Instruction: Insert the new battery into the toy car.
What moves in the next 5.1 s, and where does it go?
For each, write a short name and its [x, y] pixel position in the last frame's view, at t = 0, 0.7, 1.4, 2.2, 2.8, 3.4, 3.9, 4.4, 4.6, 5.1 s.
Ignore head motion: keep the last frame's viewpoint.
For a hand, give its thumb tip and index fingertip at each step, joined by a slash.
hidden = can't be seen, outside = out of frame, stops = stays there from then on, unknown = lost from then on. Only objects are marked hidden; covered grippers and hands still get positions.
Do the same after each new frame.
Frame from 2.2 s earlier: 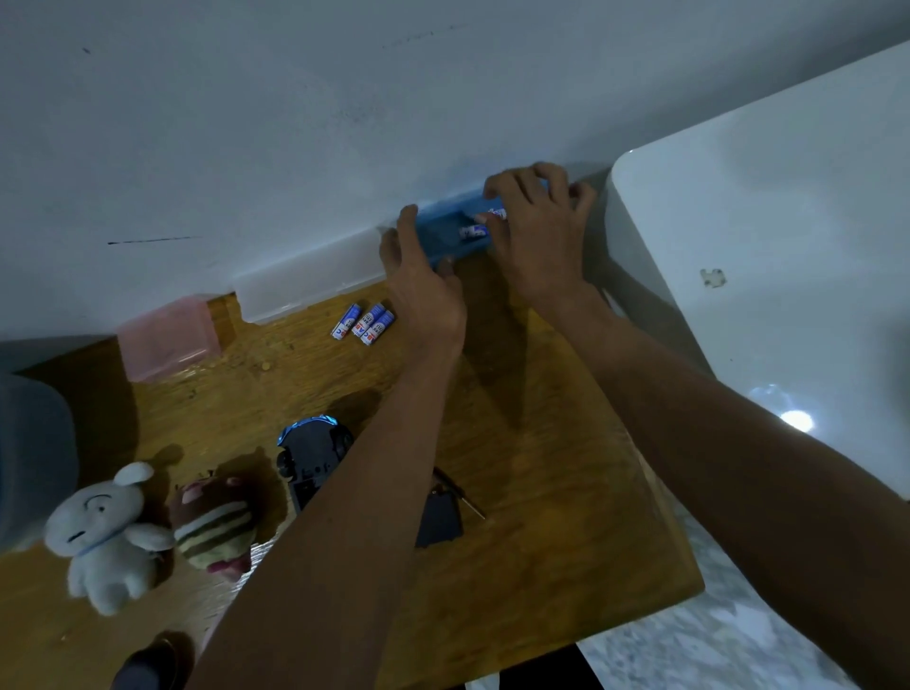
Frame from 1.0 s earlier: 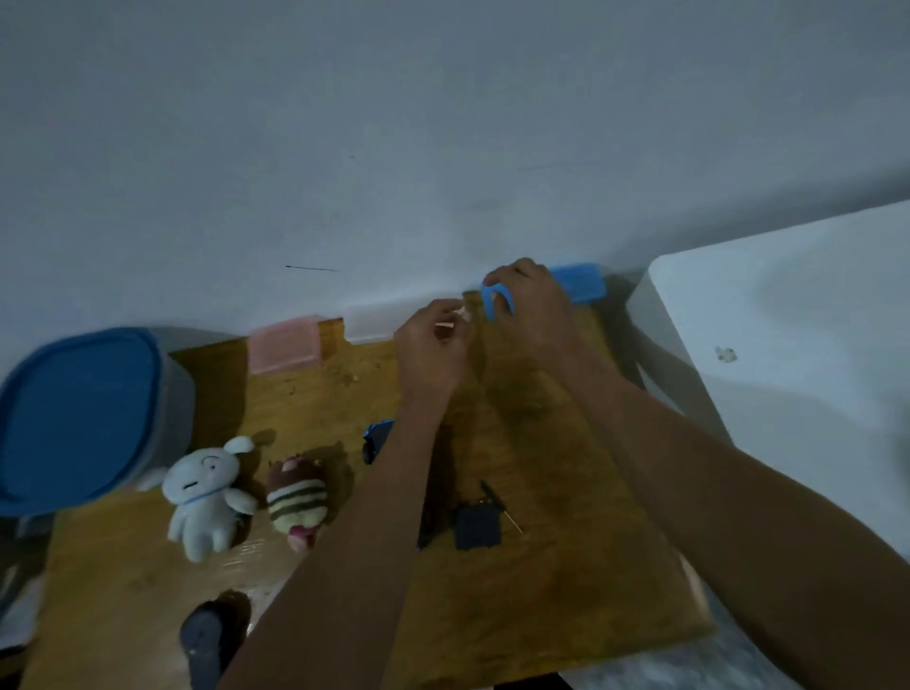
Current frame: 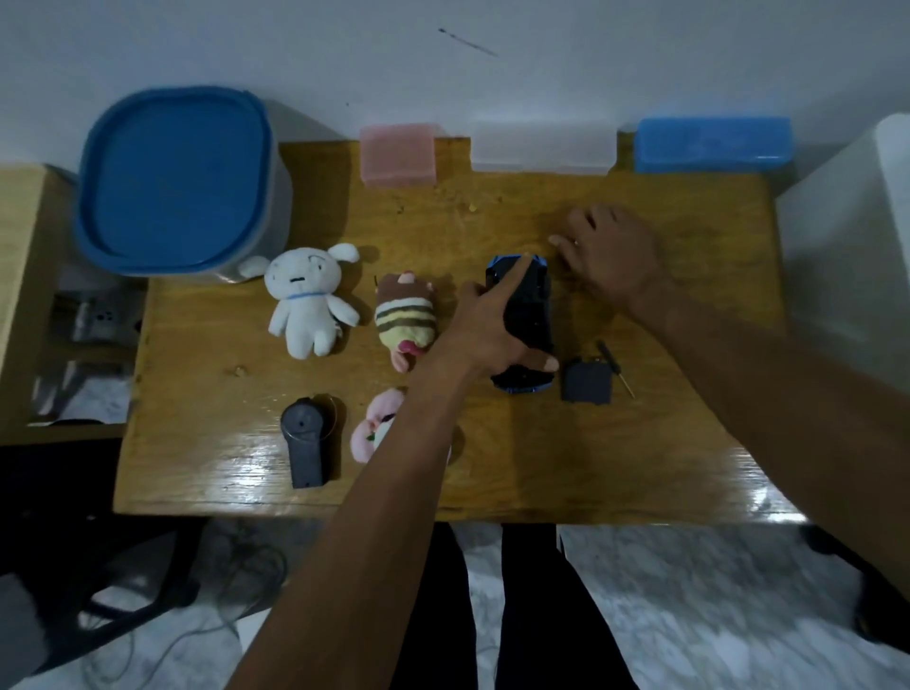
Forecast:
blue and white battery: hidden hidden hidden [543, 197] [543, 204] [537, 184] [537, 226] hidden hidden hidden
blue and white battery: hidden hidden hidden hidden hidden hidden [611, 228] [545, 225] [541, 249] [544, 242]
blue and white battery: hidden hidden hidden hidden hidden hidden hidden [592, 225] [587, 223] [575, 218]
blue toy car: [520, 323] [526, 320] [520, 313] [519, 232] [537, 225] [538, 204] [538, 245] [538, 262] [536, 259] [541, 248]
left hand: [554, 362]/[527, 253] [557, 374]/[530, 255] [548, 369]/[516, 259] [533, 295]/[499, 149] [555, 288]/[524, 143] [551, 274]/[518, 120] [548, 310]/[519, 167] [545, 329]/[531, 185] [536, 327]/[528, 188] [547, 312]/[537, 167]
right hand: [556, 231]/[582, 227] [599, 230]/[608, 236] [625, 306]/[644, 296] [551, 198]/[563, 183] [563, 196]/[572, 204] [563, 174]/[569, 189] [612, 196]/[598, 211] [516, 237]/[529, 213] [519, 251]/[525, 231] [540, 241]/[536, 232]

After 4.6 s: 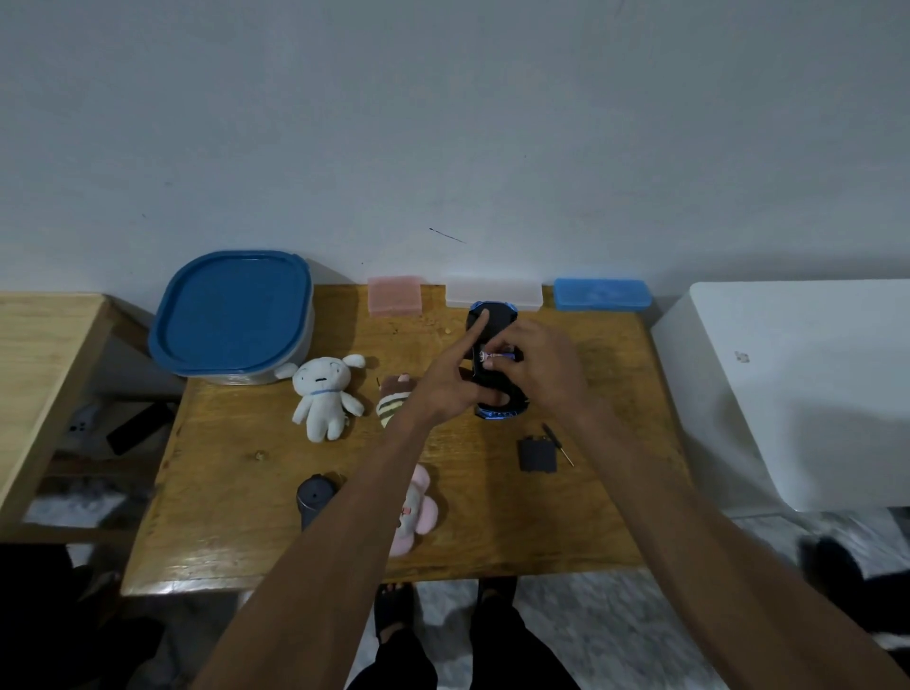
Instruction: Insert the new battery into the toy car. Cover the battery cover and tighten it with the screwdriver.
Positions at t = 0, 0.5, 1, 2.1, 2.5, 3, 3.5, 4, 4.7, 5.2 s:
blue and white battery: hidden hidden [491, 332] [493, 320] [490, 341] [502, 365] [490, 366] [482, 354] hidden hidden
blue and white battery: [498, 356] [499, 352] [491, 342] [494, 331] [491, 351] [503, 376] [491, 377] [488, 364] hidden hidden
blue and white battery: [524, 341] [516, 338] [509, 335] [495, 342] [492, 362] [502, 387] [492, 387] [489, 376] hidden hidden
blue toy car: [495, 363] [498, 356] [493, 345] [492, 330] [491, 351] [503, 376] [491, 377] [488, 364] [494, 359] [498, 356]
black battery cover: [537, 454] [537, 454] [537, 454] [537, 454] [537, 454] [532, 451] [533, 434] [508, 344] [493, 359] [498, 358]
left hand: [498, 405]/[487, 321] [504, 395]/[492, 309] [504, 387]/[482, 302] [500, 373]/[479, 288] [496, 397]/[478, 312] [505, 419]/[490, 336] [494, 421]/[480, 337] [488, 410]/[480, 321] [494, 405]/[488, 314] [500, 401]/[497, 319]
right hand: [485, 356]/[488, 345] [497, 351]/[494, 346] [508, 325]/[516, 314] [508, 334]/[512, 339] [539, 402]/[541, 408] [519, 463]/[547, 437] [541, 424]/[540, 416] [523, 324]/[522, 317] [507, 338]/[506, 332] [508, 334]/[511, 331]

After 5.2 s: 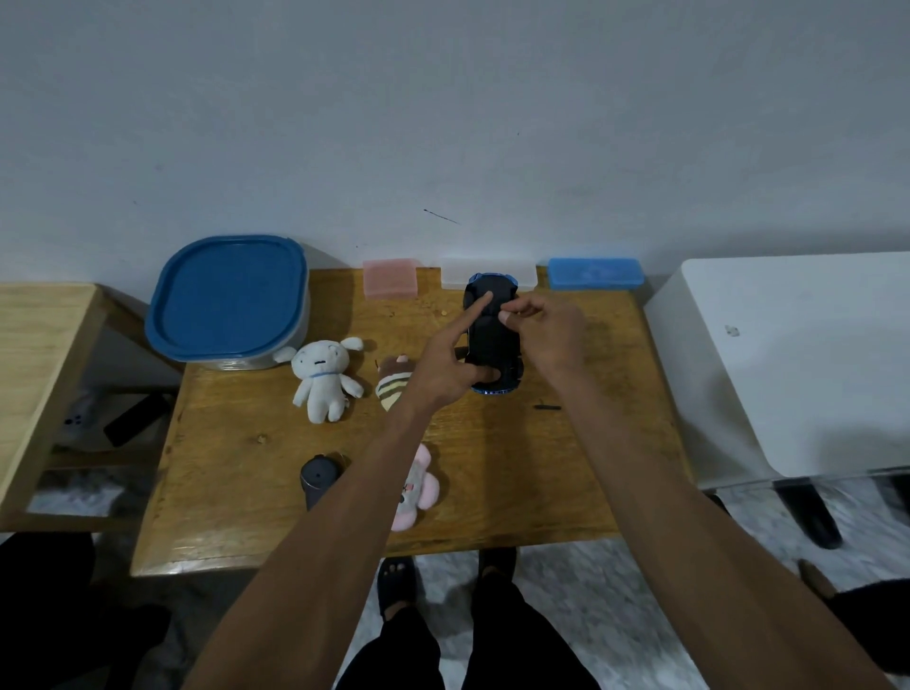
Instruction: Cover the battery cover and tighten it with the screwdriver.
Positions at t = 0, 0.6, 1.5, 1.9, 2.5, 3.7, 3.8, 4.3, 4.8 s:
blue toy car: [492, 333] [495, 335] [493, 361] [491, 342] [485, 332] stops
black battery cover: [492, 334] [495, 337] [495, 363] [492, 343] [485, 334] stops
small black screwdriver: [550, 407] [550, 407] [552, 369] [538, 290] [513, 290] [511, 283] [514, 283] [508, 278] [508, 277]
left hand: [495, 377]/[490, 297] [497, 378]/[496, 315] [495, 399]/[492, 339] [493, 379]/[487, 318] [486, 372]/[481, 308] stops
right hand: [502, 312]/[504, 308] [513, 308]/[531, 314] [553, 374]/[552, 367] [543, 285]/[547, 286] [521, 287]/[528, 285] [510, 284]/[518, 278] [511, 284]/[525, 270] [517, 282]/[515, 268] [515, 277]/[516, 268]

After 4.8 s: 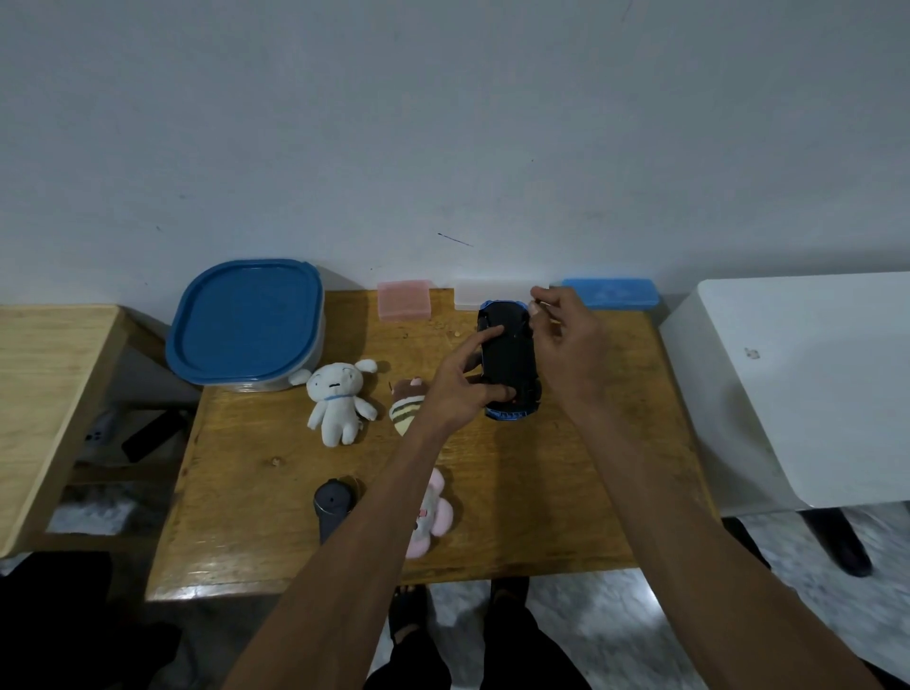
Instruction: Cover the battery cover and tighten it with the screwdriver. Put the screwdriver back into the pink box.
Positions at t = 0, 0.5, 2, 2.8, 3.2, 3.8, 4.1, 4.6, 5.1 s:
blue toy car: [509, 360] [511, 363] [527, 396] [532, 404] [532, 412] [507, 414] stops
black battery cover: [508, 361] [510, 364] [525, 397] hidden hidden hidden hidden hidden hidden
small black screwdriver: [532, 309] [532, 313] [590, 334] [594, 338] [575, 332] [539, 316] [469, 291] [419, 306] [424, 283]
left hand: [511, 397]/[504, 332] [516, 399]/[509, 333] [527, 408]/[515, 358] [543, 393]/[530, 351] [555, 418]/[539, 371] [538, 385]/[509, 347] [417, 314]/[406, 297] [386, 314]/[391, 295] [388, 302]/[379, 264]
right hand: [536, 305]/[537, 295] [530, 308]/[537, 300] [598, 316]/[611, 319] [607, 319]/[612, 322] [584, 339]/[589, 344] [537, 318]/[532, 313] [468, 291]/[463, 293] [424, 310]/[416, 289] [418, 279]/[414, 268]

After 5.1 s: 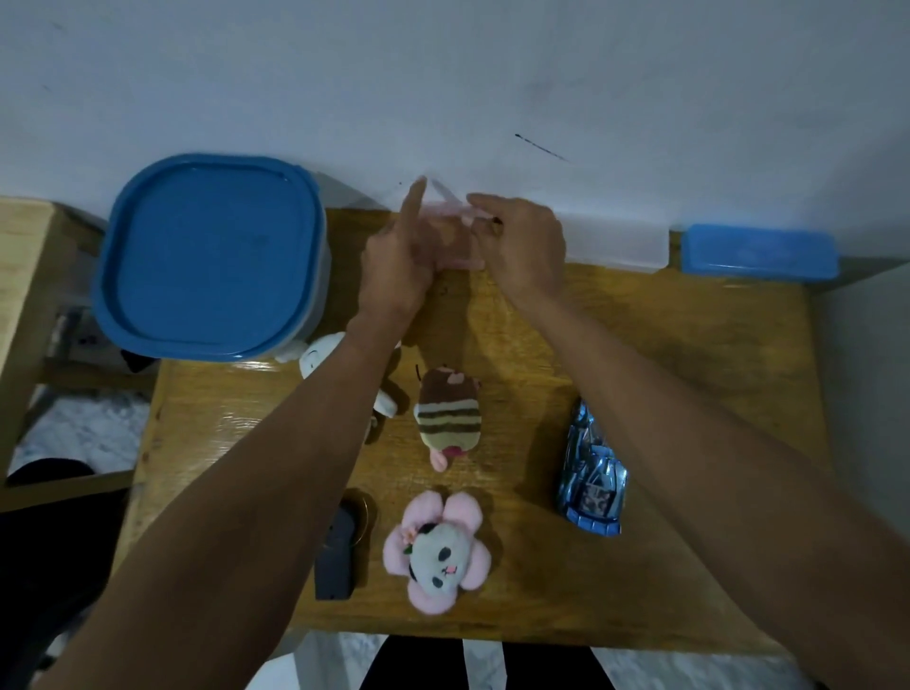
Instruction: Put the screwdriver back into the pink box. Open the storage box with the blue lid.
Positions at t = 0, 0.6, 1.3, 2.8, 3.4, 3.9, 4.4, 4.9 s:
small black screwdriver: [483, 219] [464, 239] [452, 248] stops
large blue lid: [209, 256] [209, 256] [209, 256] [215, 263] [226, 257] [227, 256] [183, 246] [116, 449]
left hand: [423, 242]/[415, 179] [424, 246]/[419, 165] [420, 248]/[409, 165] [156, 255]/[101, 211] [177, 297]/[130, 249] [180, 299]/[135, 252] [136, 293]/[62, 222] [51, 550]/outside
right hand: [473, 212]/[469, 191] [463, 238]/[456, 230] [487, 208]/[485, 197] [221, 269]/[266, 235] [281, 286]/[300, 229] [274, 282]/[309, 221] [216, 274]/[284, 186] [144, 493]/[226, 385]

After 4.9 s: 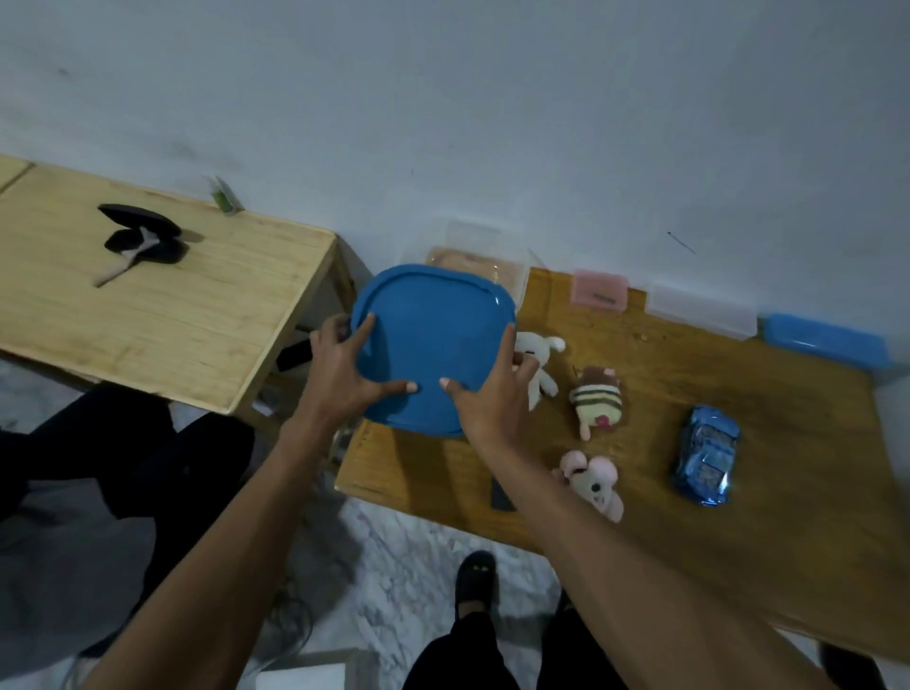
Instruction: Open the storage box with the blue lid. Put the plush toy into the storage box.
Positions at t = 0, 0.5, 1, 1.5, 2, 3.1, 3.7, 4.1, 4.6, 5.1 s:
large blue lid: [432, 349] [417, 425] stops
white dog plush: [535, 364] [535, 364] [535, 364] [527, 357] [555, 339] [448, 268] [442, 261] stops
brown and yellow striped plush: [597, 400] [597, 400] [597, 400] [598, 392] [624, 357] [482, 267] [491, 275] stops
black handheld fan: [502, 495] [502, 495] [502, 495] [502, 495] [502, 495] [502, 495] [502, 495] [502, 495] [518, 469] [520, 446]
left hand: [420, 380]/[367, 319] [405, 454]/[360, 394] [457, 400]/[423, 355] [546, 386]/[534, 337] [568, 371]/[559, 314] [451, 283]/[451, 246] [497, 277]/[488, 257] [542, 416]/[522, 392] [531, 487]/[515, 435] [542, 459]/[518, 407]
right hand: [442, 377]/[511, 322] [433, 450]/[484, 408] [499, 388]/[522, 368] [585, 398]/[609, 361] [606, 366]/[628, 328] [482, 274]/[489, 246] [535, 264]/[555, 237] [574, 397]/[579, 377] [569, 503]/[593, 453] [575, 486]/[606, 453]

